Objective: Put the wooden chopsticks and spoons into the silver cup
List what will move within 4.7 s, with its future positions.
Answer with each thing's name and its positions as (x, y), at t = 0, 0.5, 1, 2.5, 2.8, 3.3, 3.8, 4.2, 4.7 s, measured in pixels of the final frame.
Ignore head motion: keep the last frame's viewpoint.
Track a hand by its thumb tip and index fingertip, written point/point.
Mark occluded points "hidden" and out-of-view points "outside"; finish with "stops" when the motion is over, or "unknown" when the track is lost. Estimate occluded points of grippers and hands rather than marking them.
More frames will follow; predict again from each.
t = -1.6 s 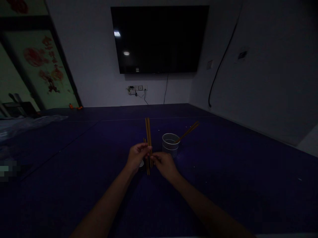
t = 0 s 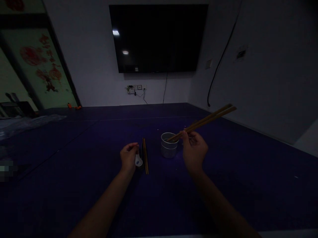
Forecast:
pair of wooden chopsticks: (200, 123) (195, 124) (190, 122) (171, 128) (164, 129) (164, 129) (164, 129) hidden hidden
pair of wooden chopsticks: (185, 131) (185, 131) (185, 131) (185, 131) (185, 131) (182, 129) (174, 126) (170, 126) (168, 126)
right hand: (183, 132)/(183, 133) (182, 133)/(183, 133) (179, 131)/(178, 132) (172, 139)/(171, 140) (172, 138)/(170, 139) (176, 135)/(172, 134) (173, 131)/(168, 132) (169, 132)/(164, 131) (168, 134)/(163, 132)

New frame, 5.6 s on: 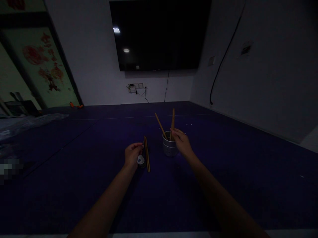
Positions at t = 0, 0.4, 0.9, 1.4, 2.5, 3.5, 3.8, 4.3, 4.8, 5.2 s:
pair of wooden chopsticks: (147, 153) (147, 153) (147, 153) (147, 153) (147, 153) (147, 150) (147, 150) (148, 150) (147, 149) (146, 145)
left hand: (144, 146)/(142, 144) (144, 145)/(142, 145) (143, 146)/(142, 145) (145, 145)/(145, 144) (149, 154)/(146, 156) stops
right hand: (172, 131)/(167, 131) (173, 131)/(167, 131) (174, 132)/(169, 131) (175, 130)/(169, 129) (153, 152)/(150, 152) (153, 158)/(152, 161) (153, 159)/(152, 162) (154, 160)/(151, 164) (154, 161)/(151, 164) (154, 160)/(150, 160)

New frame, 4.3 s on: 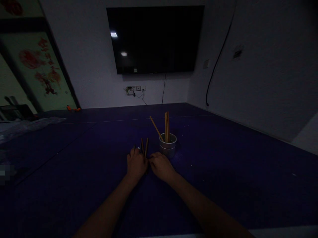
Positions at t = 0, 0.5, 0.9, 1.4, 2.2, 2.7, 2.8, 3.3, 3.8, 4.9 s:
pair of wooden chopsticks: (145, 153) (145, 151) (143, 148) (138, 132) (162, 134) (153, 139) stops
left hand: (145, 159)/(143, 159) (146, 159)/(143, 157) (144, 157)/(143, 157) (140, 148)/(142, 147) (155, 156)/(156, 150) (150, 153)/(154, 144) (150, 153)/(154, 145) (152, 155)/(155, 145) (152, 156)/(155, 146) (152, 158)/(155, 145)
right hand: (151, 163)/(149, 166) (152, 163)/(148, 166) (152, 162)/(147, 162) (151, 152)/(146, 146) (158, 145)/(156, 150) (152, 150)/(151, 154) (152, 149)/(151, 155) (153, 149)/(153, 155) stops

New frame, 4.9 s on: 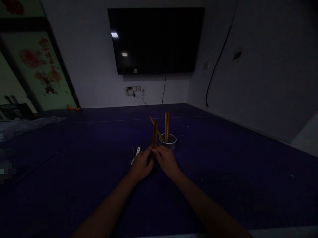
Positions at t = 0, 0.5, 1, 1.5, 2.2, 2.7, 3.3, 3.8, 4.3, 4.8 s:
pair of wooden chopsticks: (155, 139) (154, 139) (154, 139) (193, 123) (179, 123) (175, 126) (173, 128) (171, 128) (169, 128) (167, 128)
right hand: (153, 149)/(154, 157) (152, 150)/(154, 157) (152, 150)/(152, 151) (174, 132)/(172, 133) (173, 133)/(173, 135) (171, 136)/(171, 138) (170, 139)/(169, 141) (168, 136)/(167, 140) (170, 136)/(168, 134) (171, 136)/(169, 133)

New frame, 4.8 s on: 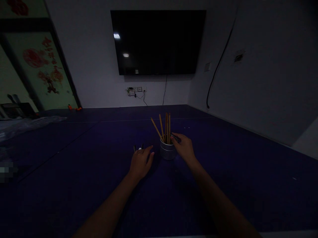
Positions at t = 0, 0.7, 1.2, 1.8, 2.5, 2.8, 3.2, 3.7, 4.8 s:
white ceramic spoon: (140, 149) (140, 149) (139, 156) (141, 157) (153, 149) (162, 143) (177, 136) (173, 140) (174, 141)
left hand: (153, 153)/(153, 147) (138, 152)/(136, 153) (141, 155)/(136, 157) (140, 154)/(139, 157) (151, 151)/(151, 151) (150, 149)/(151, 149) (143, 148)/(142, 152) stops
right hand: (172, 137)/(170, 134) (180, 134)/(177, 134) (146, 165)/(150, 168) (148, 164)/(151, 167) (157, 146)/(155, 148) (170, 139)/(168, 140) (186, 133)/(185, 134) (176, 137)/(174, 137) (176, 137)/(174, 137)

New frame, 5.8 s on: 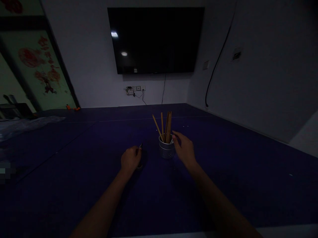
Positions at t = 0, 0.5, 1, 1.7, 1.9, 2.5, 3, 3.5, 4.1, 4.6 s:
dark metal spoon: (139, 149) (138, 151) (138, 152) (150, 146) (154, 146) (185, 133) (184, 135) (178, 135) (174, 136) (177, 137)
left hand: (141, 149)/(139, 153) (137, 153)/(136, 155) (135, 155)/(135, 158) (145, 149)/(148, 147) (149, 152)/(152, 149) (144, 148)/(145, 148) (142, 148)/(143, 149) (142, 149)/(142, 150) (140, 151)/(139, 154) (142, 155)/(137, 159)
right hand: (174, 136)/(171, 132) (174, 137)/(168, 135) (177, 138)/(172, 132) (155, 150)/(154, 145) (156, 148)/(153, 149) (191, 130)/(186, 131) (187, 130)/(183, 135) (177, 130)/(178, 138) (174, 132)/(176, 131) (159, 148)/(160, 154)

